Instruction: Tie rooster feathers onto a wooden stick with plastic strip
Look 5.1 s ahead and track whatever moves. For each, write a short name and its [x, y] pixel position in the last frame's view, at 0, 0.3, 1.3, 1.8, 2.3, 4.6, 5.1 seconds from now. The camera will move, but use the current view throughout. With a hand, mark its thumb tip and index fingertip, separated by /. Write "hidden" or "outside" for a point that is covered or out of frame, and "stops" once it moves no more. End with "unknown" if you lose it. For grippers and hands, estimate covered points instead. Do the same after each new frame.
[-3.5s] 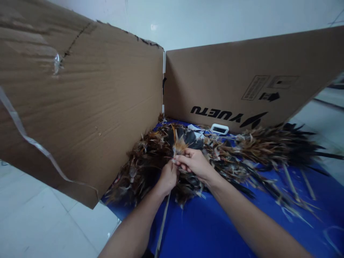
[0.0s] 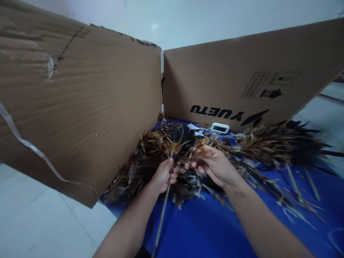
wooden stick with feather bunch: [173, 162] [177, 164] [180, 164] [179, 162] [180, 163] hidden [155, 151]
brown rooster feather: [197, 153] [187, 152] [186, 152] [185, 151] [186, 152] hidden hidden
left hand: [175, 157]/[179, 165] [179, 160]/[184, 170] [183, 163]/[182, 170] [183, 162]/[180, 169] [183, 163]/[182, 171] unknown
right hand: [193, 151]/[194, 152] [183, 154]/[185, 157] [185, 157]/[186, 161] [183, 162]/[180, 158] [182, 161]/[181, 158] [164, 123]/[164, 122] [188, 126]/[189, 123]

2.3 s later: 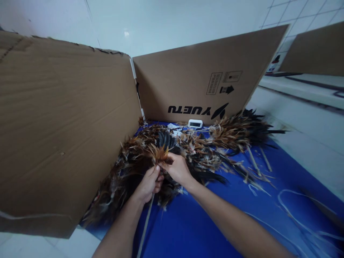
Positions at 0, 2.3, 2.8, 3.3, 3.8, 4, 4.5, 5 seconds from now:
wooden stick with feather bunch: [159, 166] hidden [132, 158] [166, 157] [184, 165] [183, 166] [182, 167] [188, 170]
brown rooster feather: hidden hidden [166, 119] [192, 153] [205, 158] [205, 157] [212, 150] [220, 153]
right hand: [160, 163]/[159, 160] [145, 128]/[145, 126] [163, 128]/[164, 125] [189, 160]/[188, 156] [203, 165]/[201, 155] [205, 163]/[203, 156] [222, 158]/[216, 147] [218, 164]/[213, 158]

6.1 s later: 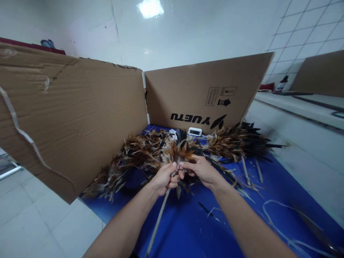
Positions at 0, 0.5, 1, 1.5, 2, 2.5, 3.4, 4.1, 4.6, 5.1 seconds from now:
wooden stick with feather bunch: [176, 163] [175, 163] [176, 165] [163, 156] [159, 154] [158, 153] [164, 157] [170, 159] [175, 163] [177, 165]
brown rooster feather: hidden hidden hidden hidden hidden [184, 161] [185, 154] [185, 161] [184, 158] [185, 158]
left hand: [177, 161]/[181, 170] [177, 162]/[179, 169] [180, 164]/[180, 171] [167, 154]/[167, 160] [163, 152]/[163, 158] [161, 151]/[161, 156] [169, 155]/[169, 163] [170, 159]/[173, 165] [175, 160]/[177, 169] [178, 163]/[177, 171]
right hand: [180, 163]/[182, 164] [178, 165]/[179, 163] [178, 168]/[179, 163] [182, 164]/[181, 164] [183, 171]/[180, 173] [188, 164]/[186, 161] [188, 158]/[189, 158] [183, 161]/[187, 161] [179, 163]/[180, 163] [183, 165]/[184, 169]

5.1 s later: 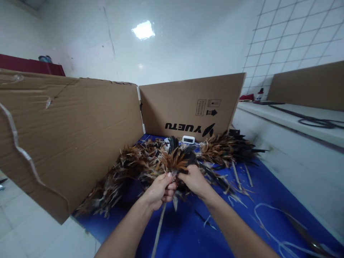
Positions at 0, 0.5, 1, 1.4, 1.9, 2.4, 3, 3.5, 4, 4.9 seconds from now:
wooden stick with feather bunch: [172, 174] [172, 175] [173, 176] [173, 176] [174, 176] [174, 176] [173, 175] [173, 176] [173, 176] [152, 163]
left hand: [173, 173]/[172, 180] [175, 174]/[174, 180] [175, 174]/[175, 181] [175, 174]/[176, 181] [176, 175]/[178, 183] [175, 175]/[176, 183] [175, 174]/[174, 182] [175, 174]/[177, 184] [175, 174]/[174, 183] [155, 161]/[155, 169]
right hand: [178, 174]/[179, 178] [180, 176]/[176, 177] [182, 174]/[175, 177] [179, 174]/[176, 179] [174, 175]/[177, 178] [175, 175]/[179, 177] [174, 174]/[177, 177] [174, 176]/[178, 181] [174, 177]/[178, 180] [178, 178]/[172, 175]

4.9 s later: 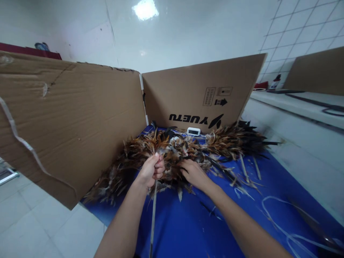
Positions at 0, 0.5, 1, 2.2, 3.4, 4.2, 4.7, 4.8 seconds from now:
wooden stick with feather bunch: [157, 155] [155, 154] [156, 153] [155, 154] hidden [163, 158] [171, 162] [171, 162]
brown rooster feather: hidden hidden hidden hidden hidden [190, 148] [180, 154] [180, 154]
right hand: [183, 169]/[176, 167] [192, 163]/[184, 160] [188, 154]/[184, 153] [178, 170]/[174, 169] [186, 161]/[183, 162] [185, 152]/[187, 153] [178, 160]/[179, 161] [178, 160]/[179, 161]

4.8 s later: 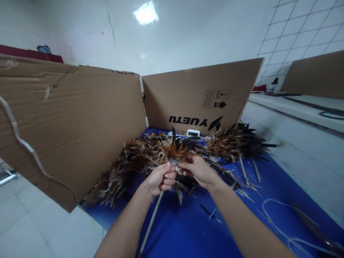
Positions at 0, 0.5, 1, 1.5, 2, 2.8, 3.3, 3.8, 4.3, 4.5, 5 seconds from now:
wooden stick with feather bunch: [171, 164] [173, 164] [173, 164] [173, 164] [171, 167] [183, 169] [182, 169] [179, 173] [180, 172] [177, 170] [155, 157]
left hand: [171, 162]/[175, 171] [173, 163]/[177, 173] [174, 163]/[175, 172] [174, 163]/[172, 172] [176, 167]/[176, 173] [187, 171]/[185, 175] [184, 170]/[187, 178] [185, 176]/[188, 184] [183, 171]/[185, 181] [179, 168]/[179, 177] [159, 155]/[156, 162]
right hand: [177, 162]/[179, 163] [175, 163]/[177, 162] [174, 164]/[177, 163] [174, 165]/[178, 165] [173, 170]/[168, 164] [179, 157]/[175, 167] [180, 159]/[179, 169] [177, 163]/[172, 173] [177, 162]/[169, 170] [178, 160]/[168, 165] [198, 165]/[194, 165]

